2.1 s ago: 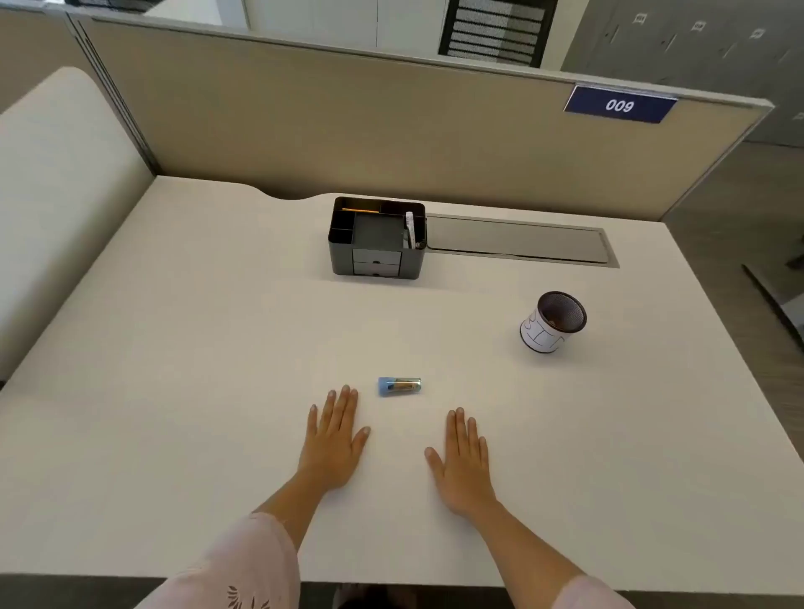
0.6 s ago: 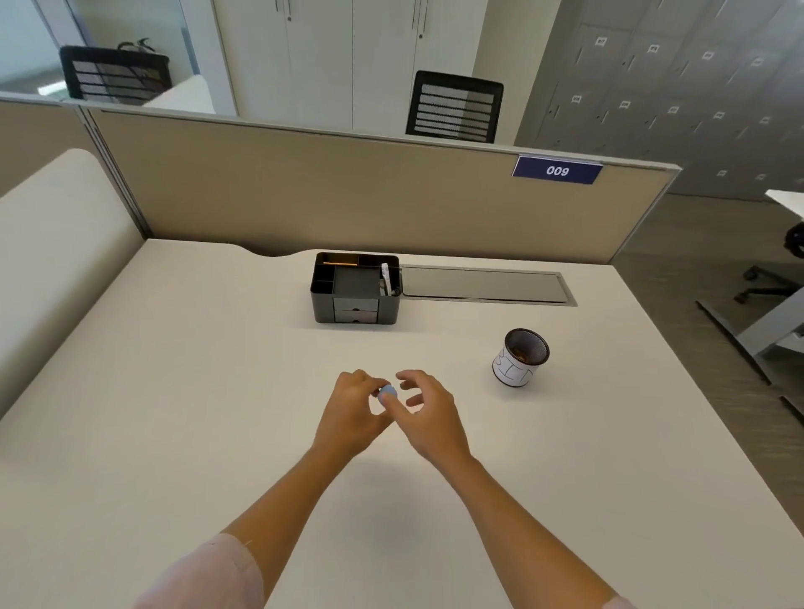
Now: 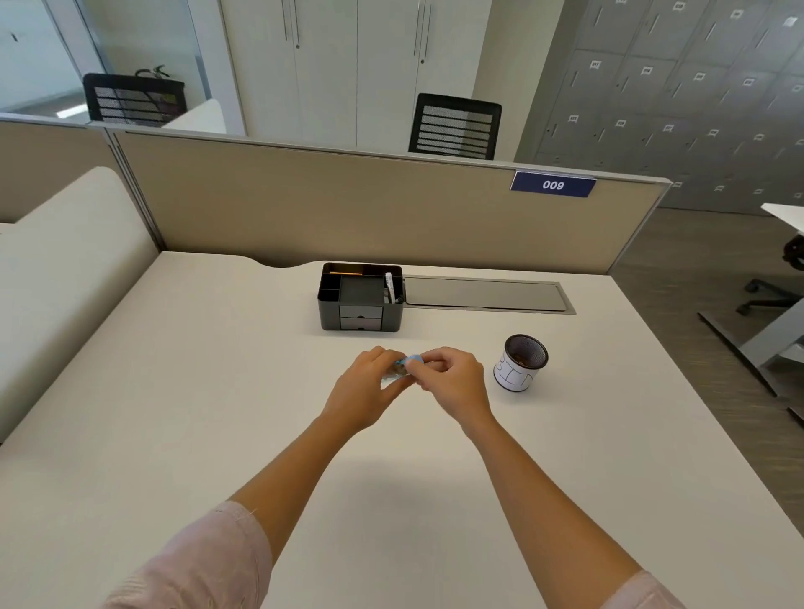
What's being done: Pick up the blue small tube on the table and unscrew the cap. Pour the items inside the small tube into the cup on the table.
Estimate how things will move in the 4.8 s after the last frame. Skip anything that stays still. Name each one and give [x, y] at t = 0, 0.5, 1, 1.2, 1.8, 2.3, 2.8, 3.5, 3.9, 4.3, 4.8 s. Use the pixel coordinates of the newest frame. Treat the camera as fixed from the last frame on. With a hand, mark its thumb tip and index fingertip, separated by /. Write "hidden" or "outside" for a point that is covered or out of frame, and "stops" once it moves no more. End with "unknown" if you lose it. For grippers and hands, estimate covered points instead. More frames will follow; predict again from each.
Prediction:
small clear blue tube: [397, 370] [415, 367] [420, 384] [423, 387] [413, 393] [407, 401] [393, 374] [363, 386] [361, 403] [365, 406] [385, 389]
small blue tube cap: [412, 363] hidden hidden hidden [429, 371] [420, 362] [412, 354] [398, 394] [392, 430] [388, 436] [384, 466]
left hand: [412, 375]/[406, 359] [420, 370]/[418, 366] [410, 351]/[416, 399] [415, 356]/[416, 402] [406, 371]/[404, 402] [401, 405]/[398, 412] [392, 364]/[388, 392] [369, 386]/[368, 396] [369, 410]/[364, 410] [374, 410]/[370, 411] [389, 395]/[388, 384]
right hand: [409, 362]/[416, 363] [428, 344]/[429, 373] [432, 358]/[434, 392] [436, 360]/[434, 392] [411, 360]/[432, 392] [416, 367]/[432, 395] [389, 348]/[410, 367] [391, 408]/[396, 389] [392, 439]/[392, 427] [391, 431]/[396, 416] [397, 397]/[380, 407]

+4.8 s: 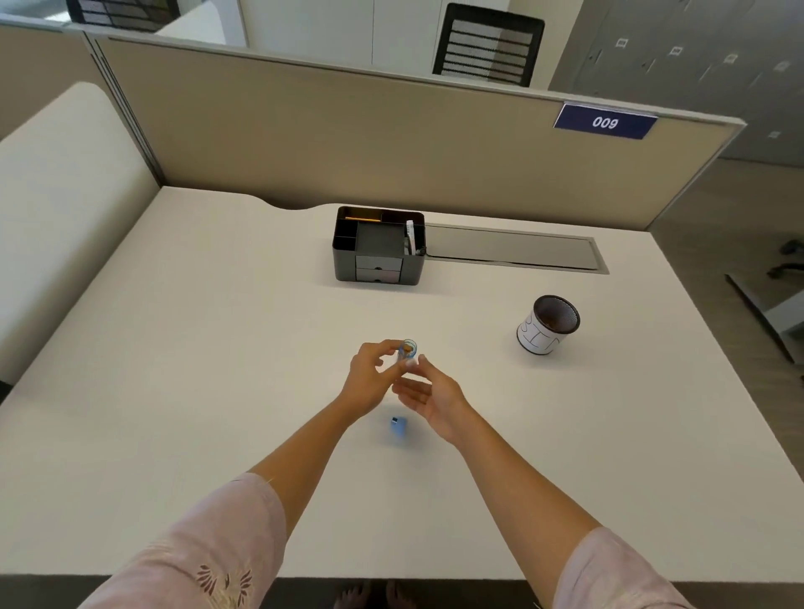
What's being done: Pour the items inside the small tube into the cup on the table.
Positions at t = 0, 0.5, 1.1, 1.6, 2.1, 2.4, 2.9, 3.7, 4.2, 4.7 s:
small clear blue tube: [407, 350] [426, 342] [560, 306] [574, 302] [567, 312] [563, 301] [556, 298] [563, 308] [564, 311] [575, 308]
left hand: [411, 357]/[410, 344] [430, 347]/[434, 324] [502, 347]/[489, 301] [484, 378]/[475, 336] [479, 382]/[470, 341] stops
right hand: [418, 358]/[400, 367] [434, 337]/[422, 338] [574, 303]/[568, 302] [574, 304]/[589, 296] [569, 319]/[569, 306] [563, 304]/[568, 291] [559, 300]/[562, 286] [557, 308]/[567, 302] [561, 308]/[571, 307] [568, 305]/[575, 299]

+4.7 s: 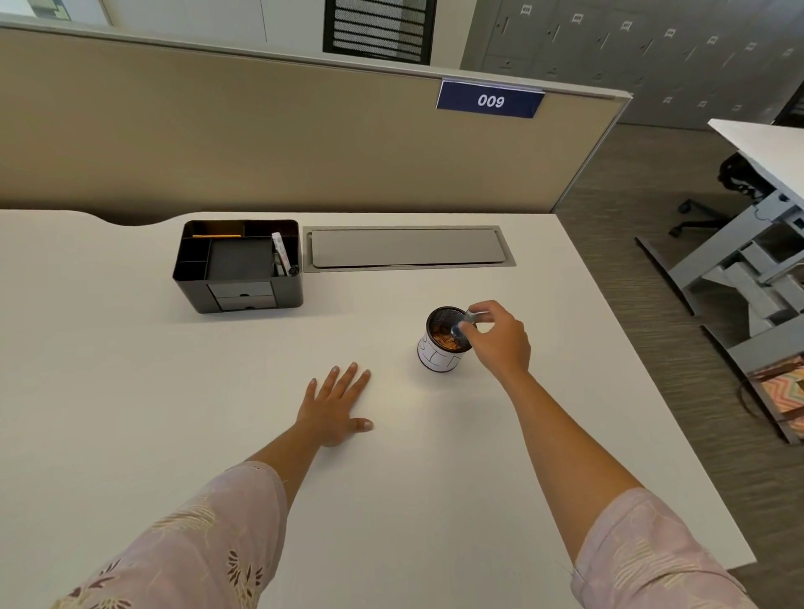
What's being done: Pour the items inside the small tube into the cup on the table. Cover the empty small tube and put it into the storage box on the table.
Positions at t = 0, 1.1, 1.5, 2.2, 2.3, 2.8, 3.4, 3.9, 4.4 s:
small clear blue tube: [467, 323] [401, 336] [331, 404] [302, 452] [302, 447] [284, 418] [269, 425] [264, 417] [259, 418]
small blue tube cap: [286, 476] [286, 476] [286, 476] [283, 465] [281, 451] [257, 406] [245, 421] [241, 413] [234, 419]
left hand: [372, 420]/[364, 370] [353, 410]/[345, 364] [293, 447]/[295, 412] [283, 477]/[283, 453] [279, 465]/[274, 449] [240, 414]/[256, 413] [234, 430]/[237, 435] [218, 411]/[238, 429] [219, 396]/[237, 438]
right hand: [460, 321]/[468, 313] [419, 330]/[416, 331] [345, 394]/[348, 390] [319, 447]/[320, 443] [320, 442]/[319, 439] [305, 415]/[303, 412] [282, 418]/[288, 410] [284, 412]/[270, 402] [270, 417]/[259, 404]

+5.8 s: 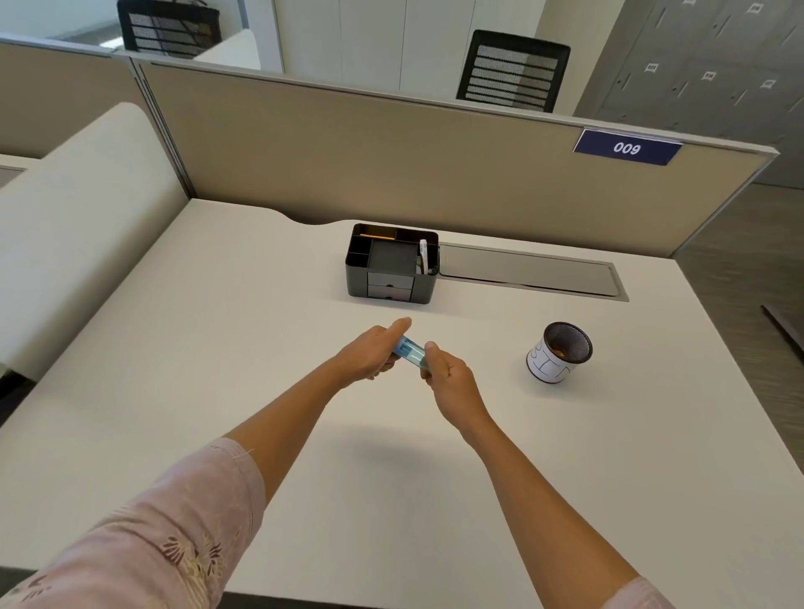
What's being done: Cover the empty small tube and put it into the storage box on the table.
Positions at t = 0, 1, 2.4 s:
small clear blue tube: [416, 357] [407, 273] [396, 263]
small blue tube cap: [402, 345] [390, 271] [379, 260]
left hand: [407, 317]/[398, 359] [373, 357]/[359, 325] [373, 362]/[359, 327]
right hand: [429, 344]/[419, 375] [417, 273]/[416, 266] [406, 275]/[409, 256]

